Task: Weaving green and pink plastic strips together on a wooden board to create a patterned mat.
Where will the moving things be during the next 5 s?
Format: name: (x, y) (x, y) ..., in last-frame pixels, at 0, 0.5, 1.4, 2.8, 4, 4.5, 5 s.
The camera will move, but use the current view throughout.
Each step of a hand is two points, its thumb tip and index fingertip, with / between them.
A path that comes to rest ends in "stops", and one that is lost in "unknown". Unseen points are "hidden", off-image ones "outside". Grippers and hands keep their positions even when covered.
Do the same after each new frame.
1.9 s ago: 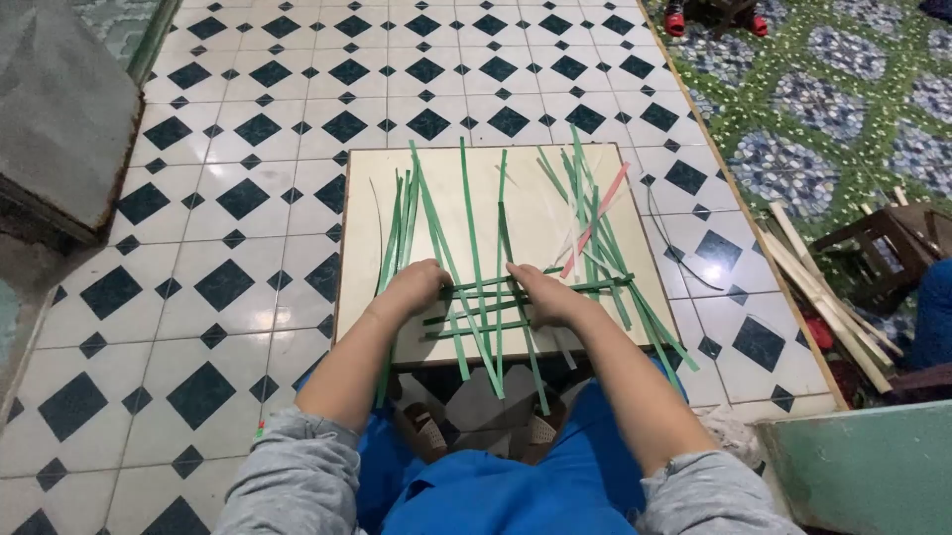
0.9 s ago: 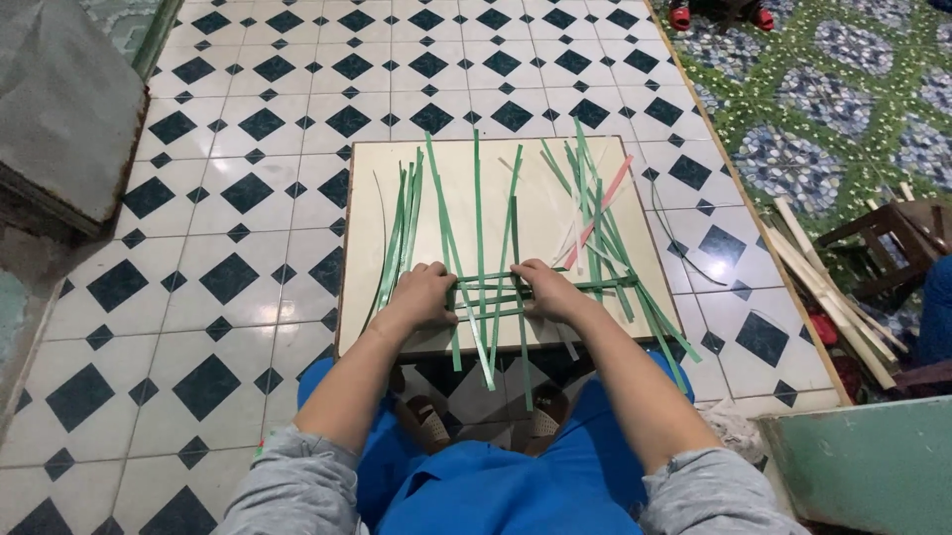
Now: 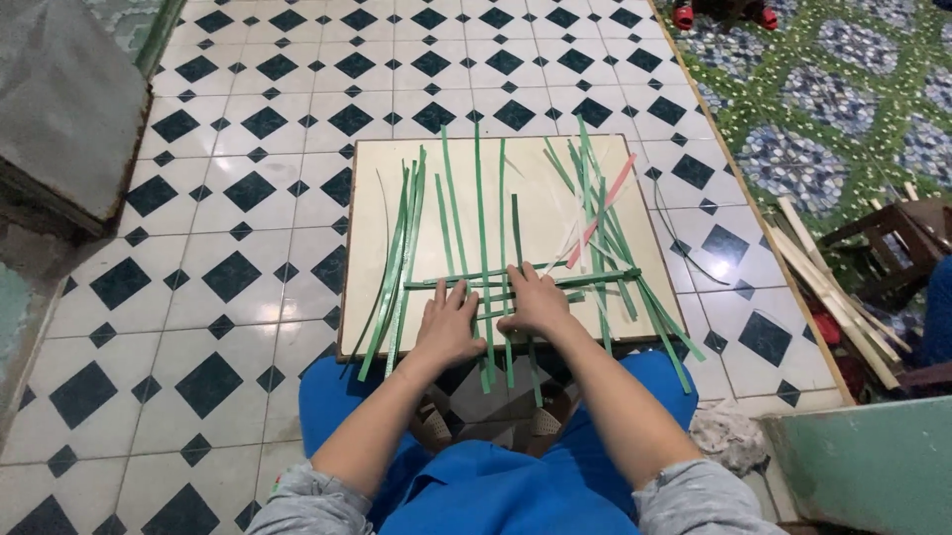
left hand: (485, 344)/(475, 295) (448, 337)/(453, 272) (452, 320)/(459, 281) (448, 314)/(445, 283) (542, 377)/(535, 334) (481, 357)/(452, 349) (460, 356)/(444, 329)
right hand: (498, 328)/(511, 268) (547, 318)/(524, 257) (535, 312)/(528, 279) (534, 311)/(527, 284) (546, 308)/(540, 291) (518, 317)/(513, 290) (505, 310)/(492, 278)

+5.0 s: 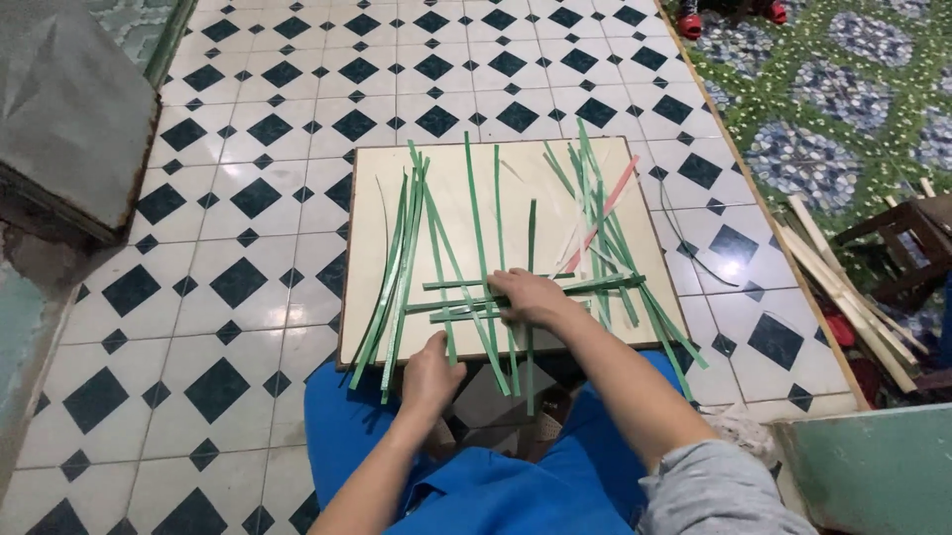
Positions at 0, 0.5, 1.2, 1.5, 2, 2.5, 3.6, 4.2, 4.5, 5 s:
left hand: (458, 366)/(442, 338) (461, 378)/(450, 343) (436, 335)/(434, 304) (440, 328)/(446, 291) (458, 349)/(469, 305) (472, 345)/(475, 302) (392, 326)/(372, 304) (384, 353)/(370, 346) (378, 353)/(374, 355) (380, 359)/(376, 355)
right hand: (504, 318)/(491, 286) (501, 314)/(499, 300) (507, 315)/(496, 290) (554, 310)/(548, 302) (538, 322)/(541, 309) (528, 322)/(538, 312) (524, 316)/(534, 297) (380, 369)/(391, 360) stops

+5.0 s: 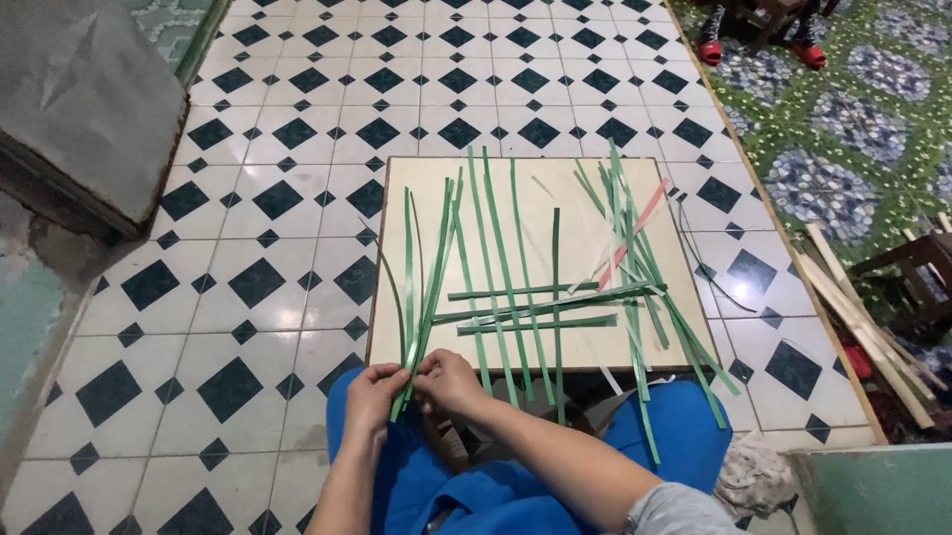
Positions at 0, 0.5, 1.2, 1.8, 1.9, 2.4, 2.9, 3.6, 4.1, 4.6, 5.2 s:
long green plastic strip: hidden hidden hidden (399, 309) (399, 311) (461, 330) (601, 223) (553, 225) (546, 246) (584, 200) (564, 236)
left hand: (407, 372)/(403, 367) (413, 380)/(413, 376) (393, 376)/(389, 368) (407, 380)/(404, 367) (409, 381)/(408, 368) (415, 382)/(395, 363) (481, 358)/(473, 334) (545, 408)/(570, 366) (541, 405)/(567, 364) (541, 405)/(563, 362) (553, 390)/(558, 352)
right hand: (413, 378)/(418, 374) (409, 370)/(427, 357) (415, 359)/(418, 350) (410, 352)/(414, 349) (413, 353)/(417, 354) (450, 338)/(450, 316) (636, 256)/(629, 246) (554, 268)/(563, 265) (536, 259)/(541, 269) (598, 221)/(595, 228) (593, 251)/(587, 245)

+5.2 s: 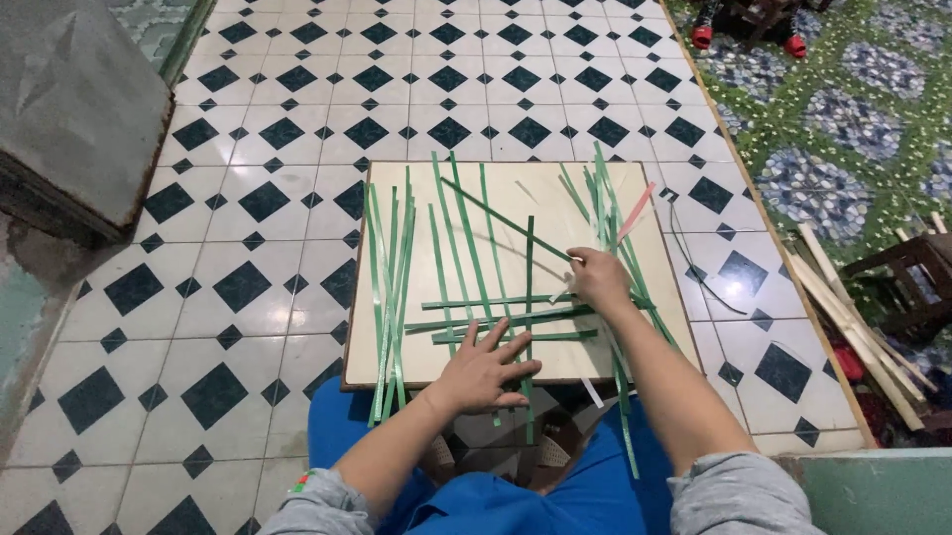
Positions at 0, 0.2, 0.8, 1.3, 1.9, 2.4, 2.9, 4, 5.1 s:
long green plastic strip: (544, 245) (547, 243) (537, 219) (502, 182) (498, 176) (510, 179) (498, 283) (519, 293) (540, 270)
right hand: (574, 262)/(569, 254) (558, 264)/(557, 247) (554, 231)/(546, 222) (515, 202)/(509, 192) (518, 192)/(504, 181) (531, 182)/(523, 186) (520, 274)/(517, 277) (428, 255)/(417, 245) (462, 231)/(457, 223)

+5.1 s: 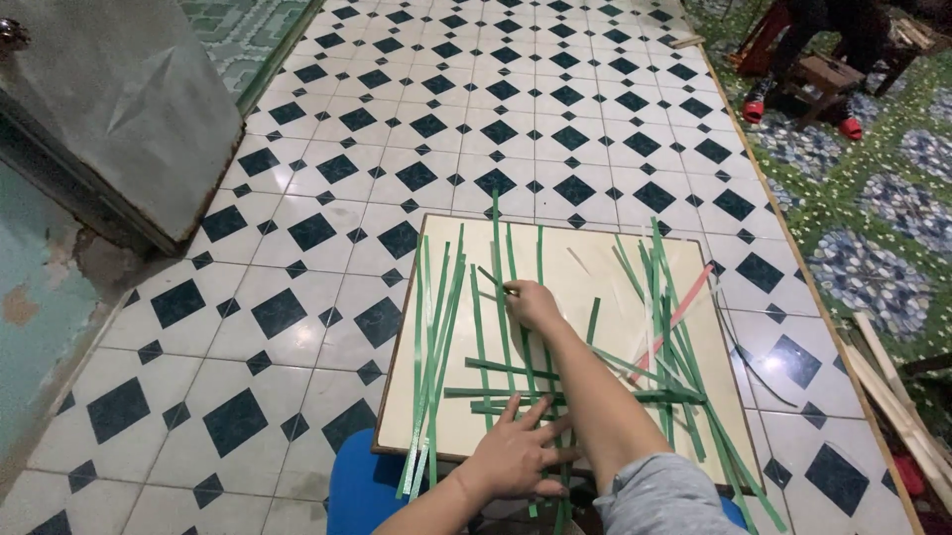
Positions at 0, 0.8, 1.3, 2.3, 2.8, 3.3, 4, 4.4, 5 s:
dark green plastic strip: (580, 389) (580, 389) (580, 389) (578, 412) stops
long green plastic strip: (586, 345) (579, 350) (573, 362) stops
left hand: (565, 493)/(581, 454) (569, 498)/(586, 455) (569, 497)/(586, 456) (568, 497)/(585, 458) (570, 501)/(587, 460) (569, 503)/(586, 461) (567, 498)/(565, 448) (569, 500)/(564, 456) (566, 504)/(554, 460)
right hand: (510, 296)/(504, 286) (569, 349)/(561, 339) (565, 369)/(555, 364) (567, 391)/(560, 387) (616, 389)/(609, 379) (600, 430)/(597, 420) (569, 427)/(586, 400) (574, 429)/(576, 417) (566, 432)/(560, 428)

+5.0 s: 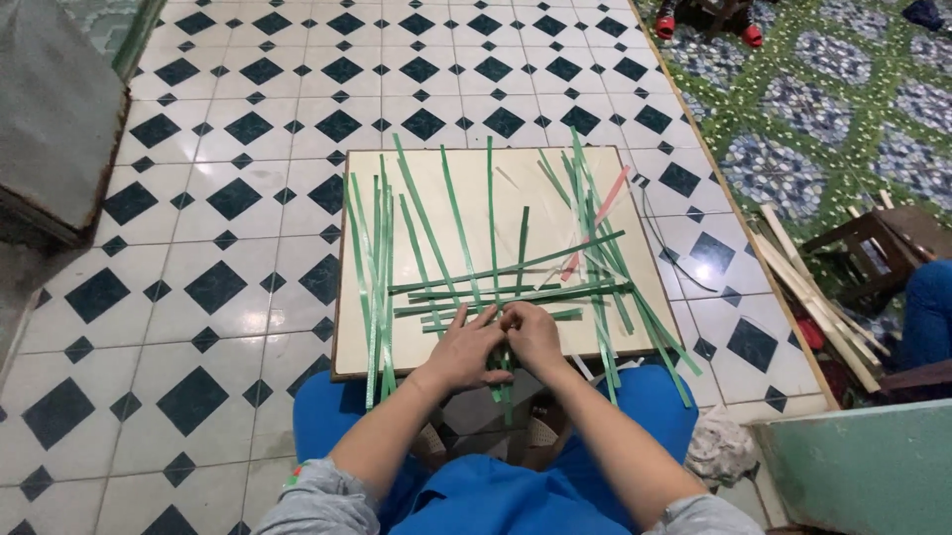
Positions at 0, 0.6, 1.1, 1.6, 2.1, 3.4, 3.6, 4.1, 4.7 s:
dark green plastic strip: (516, 314) (519, 310) (513, 302) (574, 324) (604, 322) (506, 295) (518, 297) (517, 298) (515, 348)
left hand: (513, 381)/(499, 349) (512, 363)/(504, 339) (511, 370)/(502, 343) (511, 371)/(500, 344) (507, 370)/(501, 346) (511, 373)/(502, 345) (511, 372)/(502, 345) (513, 371)/(513, 331) (513, 376)/(523, 337)
right hand: (510, 328)/(504, 325) (518, 382)/(515, 377) (534, 371)/(529, 363) (535, 355)/(527, 361) (544, 369)/(542, 374) (535, 356)/(532, 339) (533, 361)/(535, 344) (518, 365)/(519, 342) (527, 385)/(527, 380)

